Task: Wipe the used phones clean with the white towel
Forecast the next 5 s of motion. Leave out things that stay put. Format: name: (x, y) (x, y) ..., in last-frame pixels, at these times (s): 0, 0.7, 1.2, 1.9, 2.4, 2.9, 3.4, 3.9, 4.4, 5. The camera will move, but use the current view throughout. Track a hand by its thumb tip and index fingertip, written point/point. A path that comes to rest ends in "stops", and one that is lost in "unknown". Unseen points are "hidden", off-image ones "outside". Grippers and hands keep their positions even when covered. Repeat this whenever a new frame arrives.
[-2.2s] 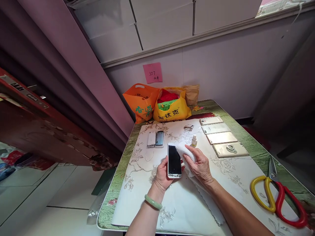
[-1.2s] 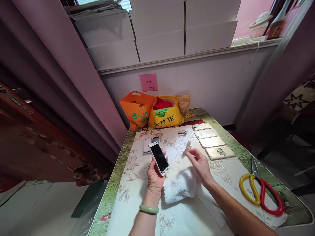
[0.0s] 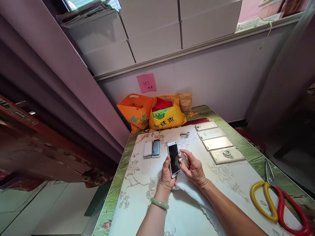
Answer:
white smartphone with black screen: (174, 159) (175, 160) (174, 161) (169, 162) (172, 163) (164, 161) (155, 156) (154, 160) (170, 168) (168, 169)
white towel: (193, 193) (193, 193) (193, 193) (193, 193) (193, 193) (193, 193) (193, 193) (194, 191) (183, 193) (181, 185)
small clear spray bottle: (185, 159) (186, 160) (186, 161) (181, 165) (184, 162) (187, 144) (180, 147) stops
left hand: (169, 156)/(176, 154) (171, 159)/(178, 154) (169, 158)/(177, 155) (163, 157)/(169, 154) (166, 159)/(174, 155) (157, 157)/(166, 151) (148, 153)/(156, 148) (148, 157)/(156, 152) (165, 160)/(172, 158) (165, 160)/(170, 159)
right hand: (182, 163)/(181, 151) (183, 162)/(183, 150) (184, 162)/(183, 151) (181, 169)/(176, 157) (183, 164)/(183, 152) (186, 142)/(188, 139) (186, 150)/(191, 143) (174, 182)/(169, 175) (177, 161)/(172, 155) (175, 160)/(171, 154)

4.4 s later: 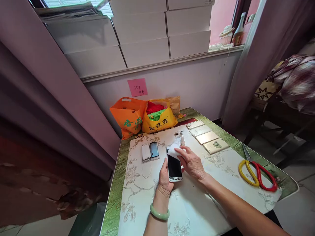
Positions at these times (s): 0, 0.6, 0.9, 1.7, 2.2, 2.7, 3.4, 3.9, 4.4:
white smartphone with black screen: (174, 165) (173, 166) (170, 161) (170, 164) (169, 165) (167, 163) (171, 165) (170, 166) (173, 168)
white towel: (194, 180) (190, 175) (173, 166) (171, 179) (173, 163) (180, 169) (175, 159) (173, 163) (191, 175)
left hand: (168, 158)/(174, 155) (168, 158)/(173, 157) (166, 158)/(173, 157) (165, 157)/(175, 158) (164, 158)/(170, 156) (161, 158)/(170, 155) (164, 157)/(171, 155) (165, 158)/(172, 156) (168, 159)/(174, 158)
right hand: (180, 156)/(175, 151) (177, 156)/(173, 151) (178, 171)/(173, 165) (179, 182)/(171, 178) (177, 166)/(173, 161) (186, 173)/(181, 170) (180, 161)/(177, 157) (179, 168)/(176, 162) (175, 153)/(173, 149)

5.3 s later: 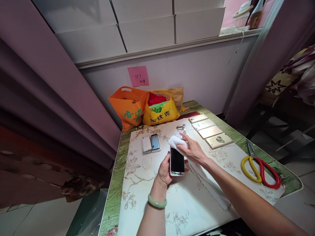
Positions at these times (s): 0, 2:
white smartphone with black screen: (177, 161) (169, 157)
white towel: (201, 176) (172, 166)
left hand: (171, 153)/(180, 152) (162, 150)/(175, 150)
right hand: (179, 145)/(179, 135) (177, 170)/(171, 164)

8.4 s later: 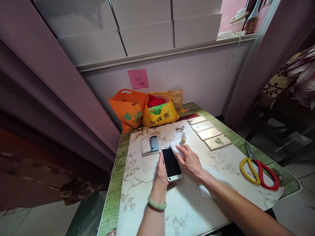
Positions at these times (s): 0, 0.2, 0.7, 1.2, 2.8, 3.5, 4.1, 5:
white smartphone with black screen: (171, 163) (169, 162) (167, 161) hidden hidden (175, 168) (163, 162) (171, 161)
white towel: (202, 184) (204, 175) (189, 172) (215, 177) (213, 184) (212, 180) (197, 186) (213, 178)
right hand: (178, 154)/(175, 147) (178, 158)/(175, 152) (186, 173)/(180, 163) (181, 166)/(172, 161) (189, 152)/(179, 148) (190, 149)/(183, 146) (189, 172)/(182, 167) (183, 178)/(171, 172)

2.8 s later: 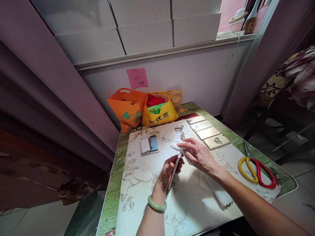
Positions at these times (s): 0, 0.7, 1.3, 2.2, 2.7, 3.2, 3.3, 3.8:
white smartphone with black screen: hidden (174, 168) (162, 161) (170, 160) (170, 167) (173, 168) (173, 167) (172, 171)
white towel: (212, 184) (211, 179) (195, 185) (211, 178) (212, 177) (207, 172) (208, 174) (202, 173)
right hand: (187, 151)/(178, 147) (189, 149)/(182, 145) (188, 172)/(181, 167) (181, 177)/(170, 172) (181, 174)/(173, 164) (179, 160)/(172, 152) (181, 162)/(175, 154) (174, 167)/(166, 159)

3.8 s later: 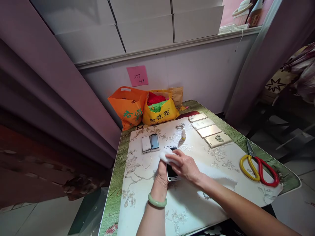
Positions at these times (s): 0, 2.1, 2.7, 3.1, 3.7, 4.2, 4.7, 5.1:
white smartphone with black screen: (172, 168) (173, 163) (172, 162) (174, 167) (174, 167) (174, 168) (171, 162) (173, 164)
white towel: (203, 170) (207, 169) (213, 176) (206, 168) (204, 165) (209, 170) (212, 177) (206, 168)
right hand: (174, 164)/(167, 157) (178, 169)/(169, 166) (180, 180)/(170, 175) (181, 157)/(172, 151) (182, 156)/(171, 150) (180, 166)/(170, 161) (179, 180)/(170, 176) (182, 156)/(174, 148)

